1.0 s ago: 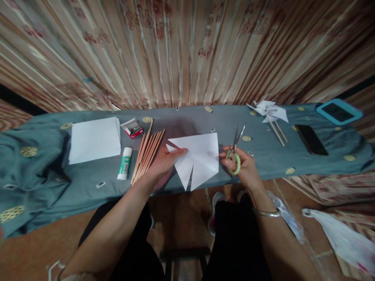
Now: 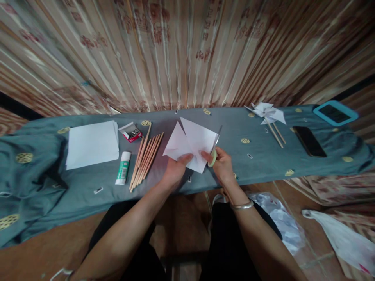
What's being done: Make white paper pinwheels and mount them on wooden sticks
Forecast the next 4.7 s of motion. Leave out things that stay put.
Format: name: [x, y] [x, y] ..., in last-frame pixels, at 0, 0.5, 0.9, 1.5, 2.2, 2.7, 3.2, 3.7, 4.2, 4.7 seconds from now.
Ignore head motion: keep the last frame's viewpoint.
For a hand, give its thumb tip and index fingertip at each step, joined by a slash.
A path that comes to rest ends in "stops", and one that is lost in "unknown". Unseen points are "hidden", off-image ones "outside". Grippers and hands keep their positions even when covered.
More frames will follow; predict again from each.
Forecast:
white paper square with diagonal slits: [190, 144] [161, 127] [175, 131] [179, 132] [178, 133] [180, 133] [180, 131] [179, 130] [181, 134] [184, 134]
green-handled scissors: [214, 148] [193, 176] [193, 172] [196, 169] stops
left hand: [194, 154]/[189, 146] [170, 138]/[163, 129] [180, 142]/[170, 129] [185, 147]/[179, 144] [182, 146]/[178, 144] [184, 148]/[180, 144] [183, 148]/[179, 142] [182, 148]/[178, 140] [185, 149]/[180, 138] [186, 151]/[181, 143]
right hand: [201, 154]/[205, 152] [188, 186]/[188, 182] [185, 183]/[188, 180] [191, 174]/[191, 178] [190, 176]/[189, 178] [190, 176]/[189, 177] [189, 176]/[190, 179] [188, 178]/[189, 176] stops

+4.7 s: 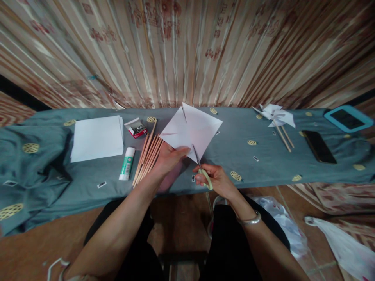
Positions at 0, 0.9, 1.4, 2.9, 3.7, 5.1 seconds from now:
white paper square with diagonal slits: [190, 132] [194, 136] [195, 138] [186, 137] [207, 144] [189, 132]
green-handled scissors: [200, 168] [202, 165] [203, 166] [240, 161] [236, 154] [210, 174]
left hand: [192, 149]/[187, 141] [194, 153]/[189, 151] [196, 155]/[192, 148] [184, 152]/[182, 143] [206, 154]/[204, 148] [183, 136]/[186, 134]
right hand: [192, 178]/[194, 173] [194, 176]/[196, 173] [194, 175]/[195, 172] [235, 164]/[225, 164] [222, 156]/[222, 152] [206, 181]/[203, 183]

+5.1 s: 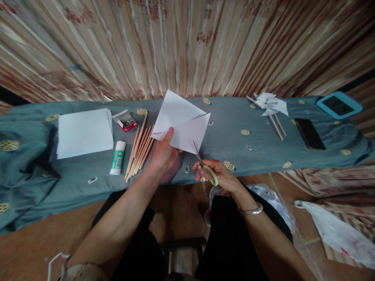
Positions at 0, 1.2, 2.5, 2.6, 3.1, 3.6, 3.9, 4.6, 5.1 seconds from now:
white paper square with diagonal slits: [180, 123] [180, 126] [186, 131] [186, 130] [189, 132] [188, 132] [189, 132] [185, 135] [170, 130]
left hand: [174, 127]/[177, 125] [173, 130]/[175, 124] [178, 135]/[183, 133] [178, 135]/[183, 133] [181, 137]/[184, 134] [180, 137]/[184, 135] [181, 138]/[184, 135] [179, 138]/[181, 137] [165, 134]/[167, 129]
right hand: [197, 171]/[195, 173] [193, 175]/[194, 171] [192, 174]/[194, 168] [191, 173]/[194, 168] [192, 170]/[196, 170] [191, 171]/[195, 170] [191, 171]/[195, 169] [188, 171]/[193, 171] [189, 182]/[191, 170]

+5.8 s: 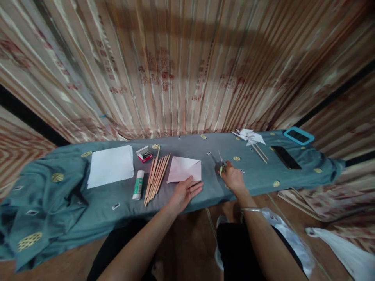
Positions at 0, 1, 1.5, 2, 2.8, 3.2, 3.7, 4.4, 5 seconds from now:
green and white glue stick: [138, 186] [138, 186] [138, 186] [139, 184] [171, 186] [179, 185] [179, 180] [181, 173] [194, 177]
white glue stick cap: [140, 174] [140, 174] [140, 175] [141, 175] [171, 174] [179, 172] [177, 168] [176, 162] [143, 178]
left hand: [193, 178]/[195, 179] [190, 184]/[195, 180] [146, 170]/[146, 166] [143, 181]/[139, 172] [172, 177]/[174, 175] [180, 169]/[181, 172] [179, 164]/[180, 167] [178, 161]/[179, 162] [145, 180]/[145, 175]
right hand: [222, 170]/[226, 164] [218, 164]/[223, 162] [222, 164]/[226, 161] [224, 163]/[228, 161] [225, 165]/[227, 162] [225, 167]/[228, 168] [228, 169]/[231, 171] [177, 183]/[175, 176] [199, 178]/[197, 173]

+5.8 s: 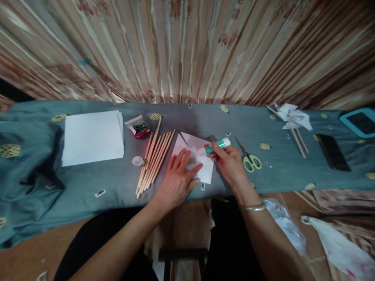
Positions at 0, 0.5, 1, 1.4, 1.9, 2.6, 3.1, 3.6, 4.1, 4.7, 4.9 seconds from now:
green and white glue stick: [216, 146] [208, 144] [207, 145] [204, 146] [201, 148] [203, 151] [206, 151] [206, 148] [203, 148] [199, 152] [200, 153]
right hand: [212, 143]/[211, 146] [202, 144]/[205, 145] [200, 145]/[204, 145] [196, 148]/[200, 146] [193, 151]/[196, 149] [195, 156]/[198, 152] [198, 156]/[200, 152] [198, 153]/[201, 149] [194, 152]/[196, 148] [192, 157]/[193, 151] [192, 159]/[193, 152]

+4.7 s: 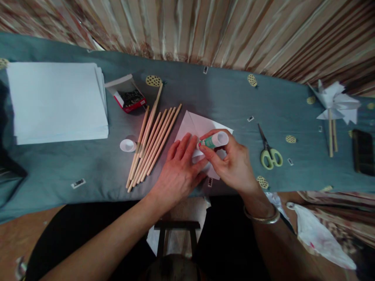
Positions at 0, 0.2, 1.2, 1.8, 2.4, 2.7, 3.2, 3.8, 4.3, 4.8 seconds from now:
green and white glue stick: [213, 141] [214, 143] [232, 151] [205, 153] [194, 158] [191, 160] [180, 167] [116, 147] stops
white glue stick cap: [128, 145] [128, 145] [127, 148] [144, 156] [161, 166] [165, 166] [159, 172] [132, 137] [135, 135] [135, 135]
left hand: [203, 173]/[209, 157] [202, 173]/[209, 156] [138, 151]/[136, 133] [144, 164]/[145, 153] [165, 174]/[169, 160] [166, 174]/[170, 160] [169, 178]/[170, 162] [121, 160]/[114, 139] [204, 175]/[205, 164] [201, 171]/[202, 168]
right hand: [202, 148]/[204, 139] [202, 150]/[204, 141] [240, 146]/[235, 146] [212, 145]/[209, 150] [199, 152]/[195, 154] [197, 161]/[192, 154] [183, 180]/[179, 164] [225, 169]/[213, 155] [227, 170]/[211, 158] [217, 166]/[213, 160]

